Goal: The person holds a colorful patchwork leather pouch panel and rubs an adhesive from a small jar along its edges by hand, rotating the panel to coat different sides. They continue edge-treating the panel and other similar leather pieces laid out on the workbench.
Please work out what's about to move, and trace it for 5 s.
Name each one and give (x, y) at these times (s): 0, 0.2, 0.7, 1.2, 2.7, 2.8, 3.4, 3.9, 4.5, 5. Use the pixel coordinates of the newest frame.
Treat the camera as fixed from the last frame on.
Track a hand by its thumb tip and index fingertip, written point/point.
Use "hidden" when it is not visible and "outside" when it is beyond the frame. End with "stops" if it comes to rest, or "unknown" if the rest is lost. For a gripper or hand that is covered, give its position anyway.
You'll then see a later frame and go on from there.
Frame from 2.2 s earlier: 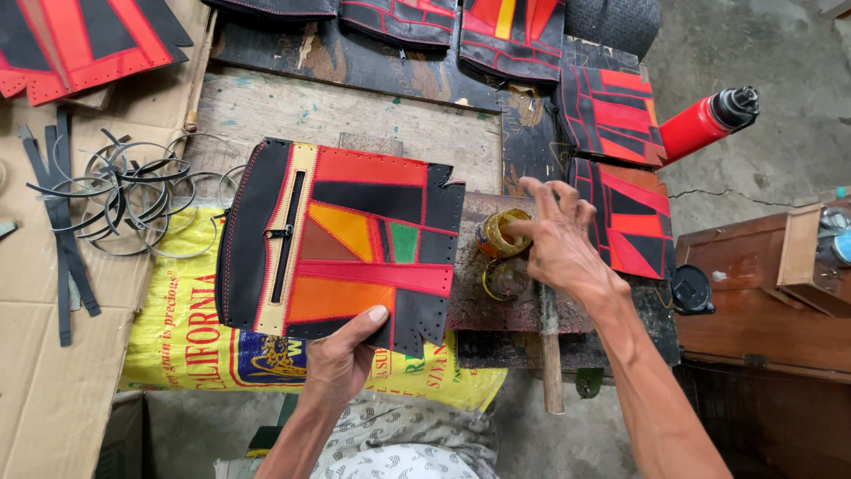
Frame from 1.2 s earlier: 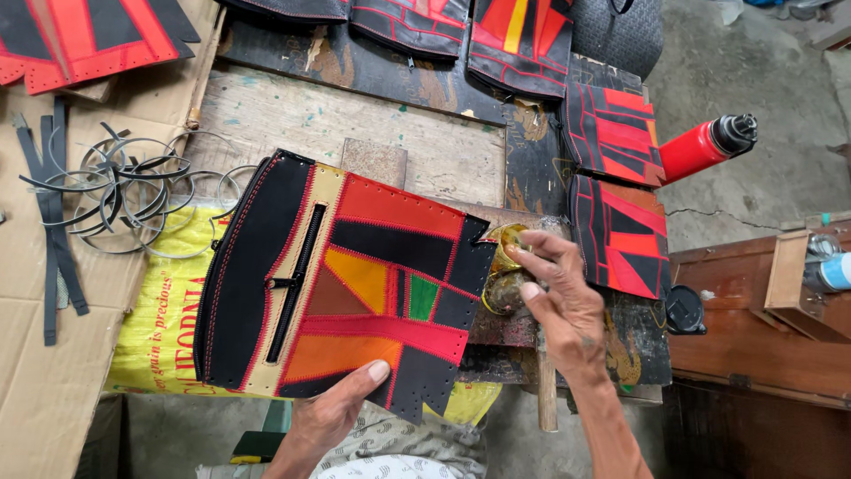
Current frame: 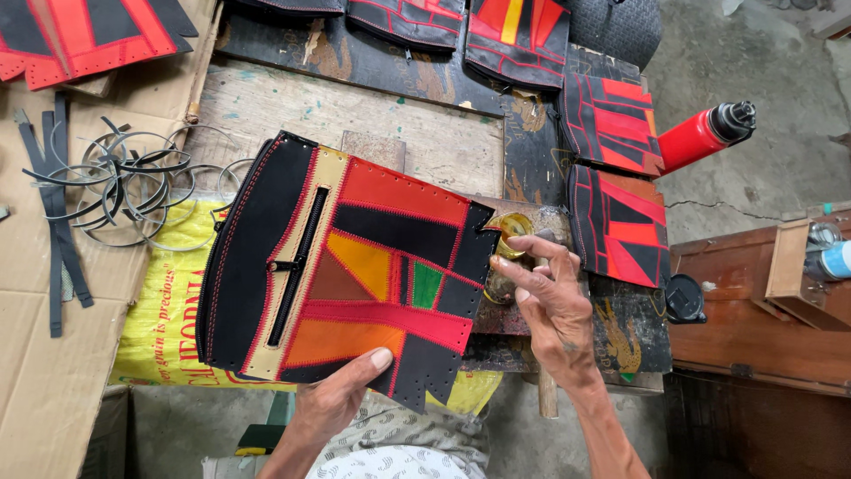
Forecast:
colorful patchwork leather pouch panel with zipper: (351, 270) (349, 268) (350, 260) (348, 251) (345, 234) (348, 234) stops
left hand: (375, 359)/(380, 336) (377, 356)/(379, 331) (378, 351)/(378, 320) (380, 344)/(383, 321) (385, 314)/(382, 289) (388, 313)/(385, 287) (386, 310)/(390, 295) (386, 301)/(392, 287) (388, 305)/(387, 283) (387, 304)/(385, 276)
right hand: (522, 294)/(496, 268) (521, 301)/(493, 278) (517, 303)/(482, 289) (519, 304)/(478, 296) (516, 343)/(473, 347) (515, 315)/(482, 298) (517, 347)/(467, 361) (487, 388)/(479, 320) (486, 358)/(473, 313) (486, 356)/(493, 296)

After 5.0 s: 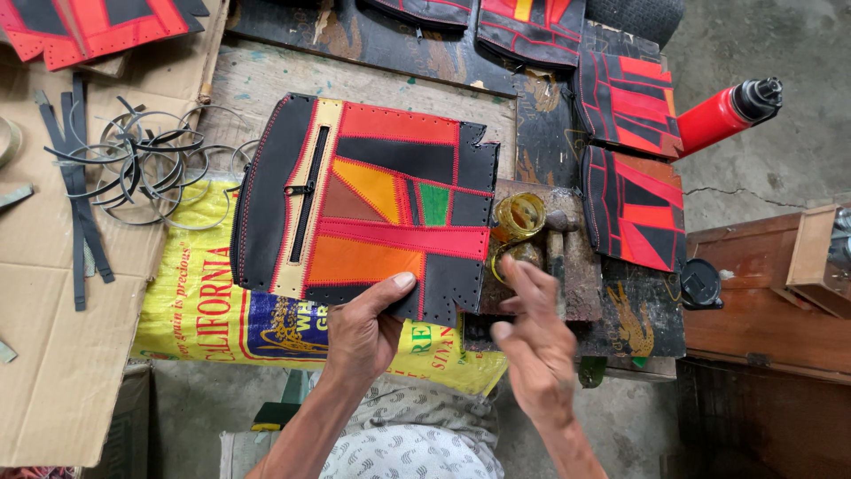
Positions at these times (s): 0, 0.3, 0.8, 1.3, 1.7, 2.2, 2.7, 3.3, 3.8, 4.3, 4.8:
colorful patchwork leather pouch panel with zipper: (366, 206) (352, 205) (338, 175) (399, 209) (358, 168) (409, 246) (387, 256) (385, 262) (385, 283) stops
left hand: (400, 280)/(398, 253) (397, 274)/(390, 249) (407, 234)/(397, 234) outside/(494, 417) (519, 283)/(557, 194) (427, 205)/(441, 197) (407, 207)/(414, 192) (407, 202)/(396, 178) (410, 213)/(405, 204) (418, 220)/(414, 210) (414, 217)/(413, 210)
right hand: (499, 331)/(507, 269) (467, 354)/(483, 274) (472, 284)/(507, 216) (489, 232)/(546, 140) (490, 238)/(544, 155) (623, 219)/(665, 143) (554, 234)/(519, 224) (562, 230)/(539, 226) (532, 242)/(510, 215) (516, 236)/(491, 203) (519, 247)/(510, 199)

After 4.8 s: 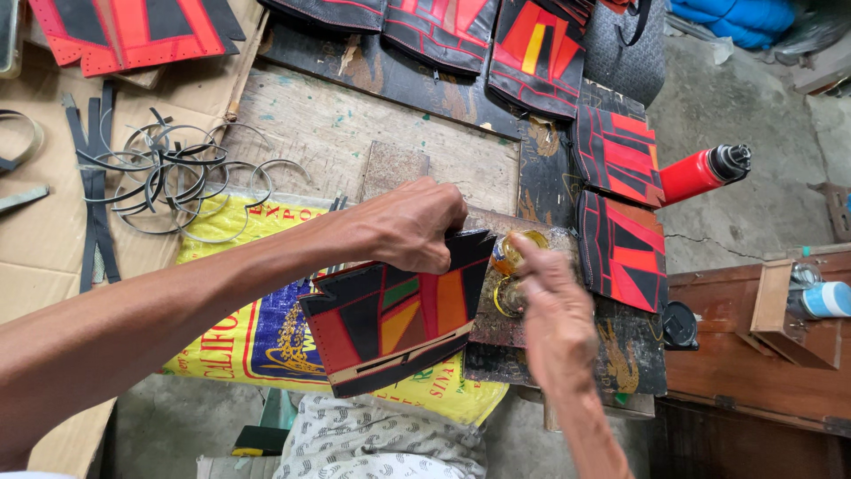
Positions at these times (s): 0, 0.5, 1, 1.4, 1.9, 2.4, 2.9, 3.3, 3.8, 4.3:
colorful patchwork leather pouch panel with zipper: (398, 314) (392, 314) (392, 313) (392, 312) (395, 310) (394, 309) (394, 310) (392, 308) (389, 303) (394, 297)
right hand: (527, 284)/(521, 239) (479, 301)/(480, 241) (478, 306)/(481, 242) (503, 297)/(493, 243) (510, 285)/(478, 247) (520, 275)/(488, 236) (510, 289)/(476, 253) (486, 295)/(483, 225) (505, 300)/(480, 232) (561, 277)/(535, 267)

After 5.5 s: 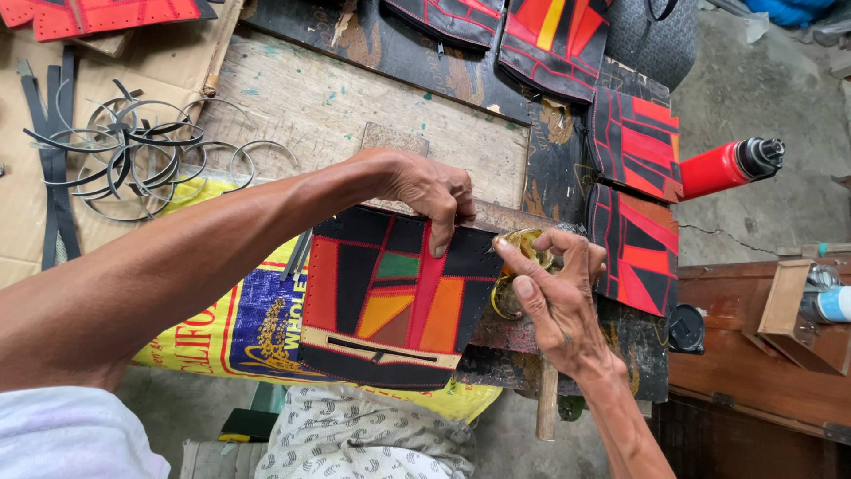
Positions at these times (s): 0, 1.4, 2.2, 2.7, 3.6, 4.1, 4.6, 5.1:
right hand: (520, 282)/(501, 248) (494, 295)/(486, 263) (497, 295)/(491, 266) (508, 289)/(503, 259) (514, 289)/(510, 261) (509, 283)/(503, 256) (501, 294)/(492, 262) (501, 291)/(495, 265)

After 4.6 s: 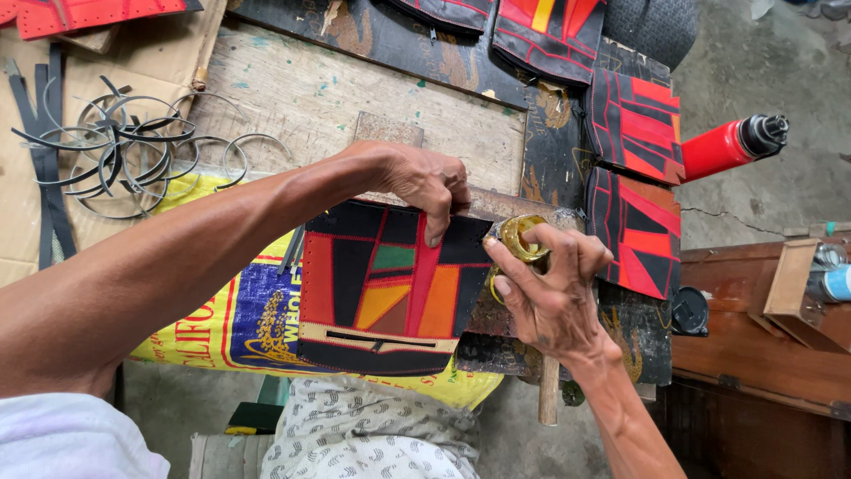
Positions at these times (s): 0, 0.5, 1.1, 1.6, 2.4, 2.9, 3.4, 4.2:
colorful patchwork leather pouch panel with zipper: (390, 290) (389, 290) (389, 291) (385, 300) (408, 297) (400, 264) (359, 273) (367, 274)
left hand: (429, 240)/(441, 235) (429, 241)/(440, 232) (430, 243)/(432, 227) (426, 258)/(441, 251) (341, 422)/(377, 357) (382, 339)/(372, 299) (347, 343)/(335, 305) (359, 345)/(348, 307)
right hand: (499, 279)/(489, 247) (499, 276)/(492, 250) (524, 266)/(509, 242) (466, 303)/(524, 227) (504, 329)/(554, 238) (511, 272)/(564, 207) (554, 263)/(524, 245) (570, 258)/(540, 257)

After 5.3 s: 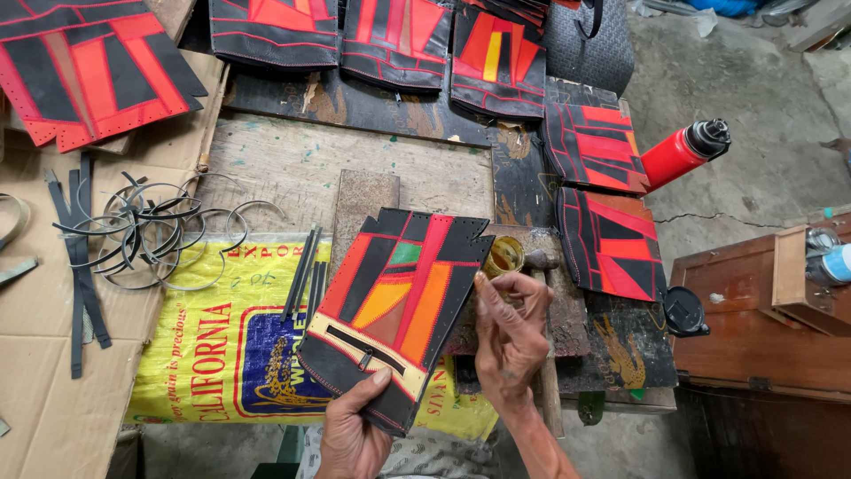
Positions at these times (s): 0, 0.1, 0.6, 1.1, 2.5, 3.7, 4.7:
colorful patchwork leather pouch panel with zipper: (394, 309) (394, 309) (394, 312) (393, 313) (382, 306) (373, 293) (401, 282)
left hand: (380, 373)/(377, 342) (380, 373)/(377, 341) (380, 375)/(380, 342) (379, 376)/(379, 345) (372, 367)/(368, 335) (366, 361)/(372, 336) (385, 343)/(390, 332)
right hand: (479, 300)/(480, 278) (474, 301)/(476, 280) (495, 280)/(491, 261) (519, 278)/(498, 252) (508, 281)/(481, 242) (534, 280)/(500, 267) (481, 292)/(480, 250)

